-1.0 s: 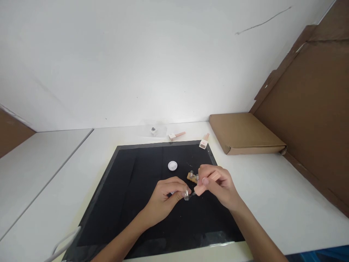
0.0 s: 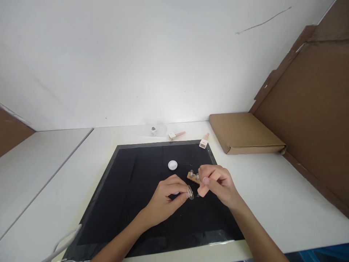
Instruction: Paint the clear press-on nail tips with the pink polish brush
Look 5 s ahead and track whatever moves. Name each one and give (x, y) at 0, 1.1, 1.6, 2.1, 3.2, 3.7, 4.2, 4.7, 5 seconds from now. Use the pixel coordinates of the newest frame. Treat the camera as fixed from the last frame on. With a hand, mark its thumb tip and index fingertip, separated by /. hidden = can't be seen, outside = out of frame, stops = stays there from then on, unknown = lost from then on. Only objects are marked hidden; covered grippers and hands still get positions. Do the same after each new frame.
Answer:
pink polish brush: (207, 185) (206, 187) (202, 175) (202, 186) (204, 184) (202, 179) stops
right hand: (201, 177)/(204, 195) (199, 180)/(208, 199) (198, 172)/(198, 185) (195, 178)/(206, 196) (197, 177)/(201, 196) (197, 173)/(199, 191) (197, 172)/(197, 186) (199, 172)/(198, 186) (198, 173)/(197, 188)

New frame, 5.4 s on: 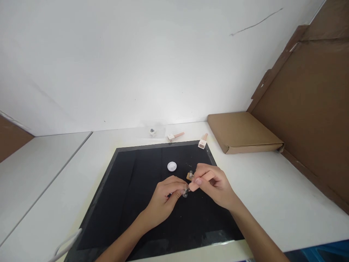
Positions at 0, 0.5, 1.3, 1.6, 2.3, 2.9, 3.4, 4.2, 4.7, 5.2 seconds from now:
pink polish brush: (199, 182) (200, 175) (201, 173) (215, 164) (242, 154) (228, 166) (223, 171) stops
clear nail tip on metal stand: (185, 192) (183, 189) (182, 187) (179, 183) (204, 190) (212, 196) (211, 194) (209, 192) stops
clear nail tip on metal stand: hidden hidden hidden (221, 194) (221, 194) (221, 194) (221, 194) (221, 194) (222, 201) (224, 201)
wooden nail stand base: (190, 177) (190, 177) (190, 177) (190, 177) (190, 177) (190, 177) (239, 196) (227, 195) (225, 193) (221, 192)
left hand: (184, 188)/(191, 194) (184, 186)/(190, 192) (183, 185)/(189, 192) (181, 184)/(186, 188) (219, 197)/(220, 194) (227, 200)/(222, 195) (224, 196)/(220, 195) (218, 195)/(219, 193) (224, 204)/(225, 198) (223, 204)/(231, 201)
right hand: (194, 177)/(195, 193) (198, 171)/(195, 183) (200, 167)/(199, 181) (216, 157)/(213, 170) (245, 146)/(239, 152) (225, 156)/(226, 164) (219, 161)/(222, 169) stops

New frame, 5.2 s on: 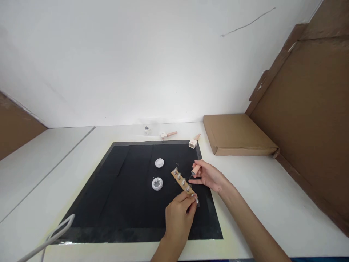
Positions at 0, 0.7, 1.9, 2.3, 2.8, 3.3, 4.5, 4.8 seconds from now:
pink polish brush: (196, 170) (196, 160) (150, 176) (152, 177) (152, 177) (152, 176) (152, 174) (151, 178)
clear nail tip on metal stand: (196, 198) (142, 163) (143, 163) (146, 167) (151, 168) (152, 169) (145, 174) (146, 176)
wooden nail stand base: (184, 186) (169, 172) stops
left hand: (193, 200)/(202, 198) (139, 163)/(143, 160) (141, 163)/(146, 162) (144, 167)/(149, 165) (148, 170)/(153, 169) (149, 172)/(155, 170) (140, 174)/(145, 172) (141, 174)/(146, 172)
right hand: (194, 161)/(194, 167) (195, 153)/(195, 158) (148, 175)/(147, 181) (150, 176)/(148, 183) (150, 175)/(148, 182) (149, 174)/(149, 184) (151, 174)/(149, 174) (150, 179)/(148, 178)

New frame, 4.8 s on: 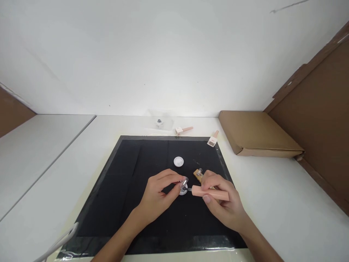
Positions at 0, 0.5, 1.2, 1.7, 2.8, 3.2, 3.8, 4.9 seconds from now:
pink polish brush: (206, 193) (209, 186) (209, 184) (213, 188) (211, 190) (214, 181) (210, 184) (214, 191)
clear nail tip on metal stand: (184, 184) (187, 186) (187, 187) (188, 187) (194, 190) stops
left hand: (181, 182)/(188, 181) (184, 184)/(190, 185) (185, 184)/(191, 185) (185, 184)/(191, 184) (189, 188)/(195, 190) (188, 186)/(194, 187) (188, 187)/(193, 188) (190, 189)/(196, 189)
right hand: (202, 193)/(203, 194) (204, 185)/(206, 187) (203, 183)/(203, 190) (209, 184)/(208, 189) (204, 188)/(210, 197) (209, 180)/(210, 186) (204, 183)/(205, 190) (208, 188)/(214, 199)

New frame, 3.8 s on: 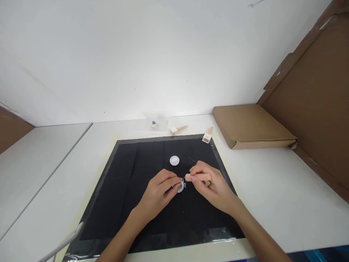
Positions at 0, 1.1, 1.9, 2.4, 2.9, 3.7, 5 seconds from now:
pink polish brush: (196, 178) (200, 184) (196, 178) (196, 174) (192, 183) (195, 178) (195, 182)
clear nail tip on metal stand: (184, 183) (186, 183) (187, 186) (178, 177) stops
left hand: (178, 182)/(183, 183) (180, 185)/(186, 184) (181, 187)/(187, 185) (174, 176)/(179, 175) (175, 174)/(180, 173) (179, 176)/(181, 183) (177, 175)/(177, 186)
right hand: (191, 177)/(192, 184) (195, 181)/(200, 191) (191, 177)/(192, 184) (192, 175)/(188, 175) (187, 184)/(183, 185) (192, 179)/(185, 175) (193, 184)/(184, 183)

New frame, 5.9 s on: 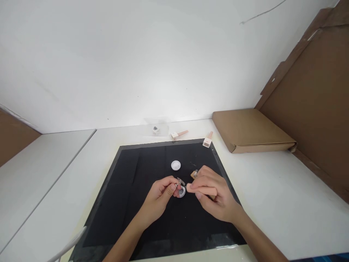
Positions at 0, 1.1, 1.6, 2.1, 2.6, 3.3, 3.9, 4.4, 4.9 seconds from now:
pink polish brush: (199, 189) (206, 188) (204, 190) (208, 191) (204, 191) (204, 191) (206, 189) (210, 191) (204, 193)
clear nail tip on metal stand: (181, 183) (181, 183) (183, 187) (186, 192) (184, 193) (184, 193) (186, 195) stops
left hand: (180, 182)/(181, 193) (180, 182)/(181, 195) (181, 185)/(184, 196) (186, 188)/(188, 199) (185, 189)/(186, 201) (185, 188)/(185, 201) (186, 190)/(187, 203) stops
right hand: (197, 190)/(190, 193) (202, 187)/(196, 193) (200, 188)/(195, 195) (204, 188)/(201, 199) (201, 190)/(196, 196) (201, 189)/(197, 197) (202, 191)/(198, 198) (204, 187)/(204, 203) (201, 193)/(197, 199)

